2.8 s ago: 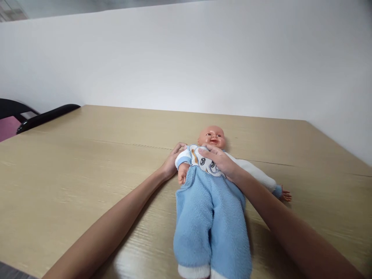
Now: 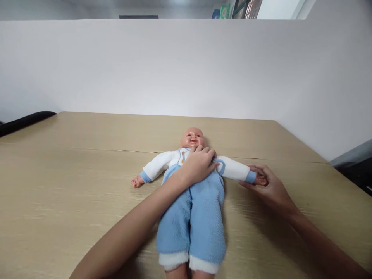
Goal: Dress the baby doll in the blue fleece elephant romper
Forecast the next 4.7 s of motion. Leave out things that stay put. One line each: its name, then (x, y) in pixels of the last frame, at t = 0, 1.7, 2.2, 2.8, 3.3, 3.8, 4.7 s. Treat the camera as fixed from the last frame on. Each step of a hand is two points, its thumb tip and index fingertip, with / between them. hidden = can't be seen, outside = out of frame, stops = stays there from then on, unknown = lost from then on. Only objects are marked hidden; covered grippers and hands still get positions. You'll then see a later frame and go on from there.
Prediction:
left hand: (221, 165)/(216, 159) (213, 152)/(210, 153) (208, 151)/(209, 147) (209, 154)/(212, 153) (211, 153)/(212, 154) (204, 154)/(204, 150) (168, 170)/(168, 175)

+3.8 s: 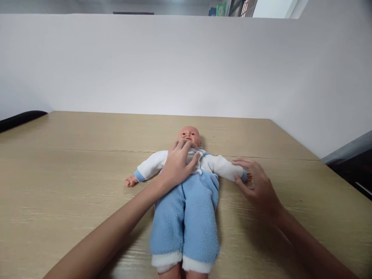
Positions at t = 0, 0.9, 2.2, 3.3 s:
left hand: (198, 154)/(199, 150) (162, 171)/(162, 175) (160, 171)/(162, 165) (214, 169)/(216, 155)
right hand: (235, 176)/(234, 165) (208, 173)/(214, 171) (226, 177)/(225, 171) (225, 187)/(239, 161)

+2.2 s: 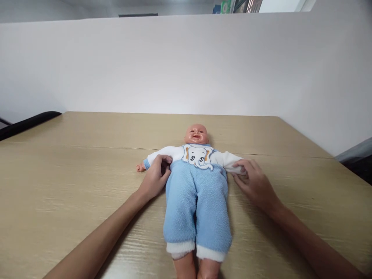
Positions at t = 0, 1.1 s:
left hand: (169, 167)/(171, 161) (223, 166)/(225, 152)
right hand: (235, 174)/(234, 168) (234, 183)/(248, 158)

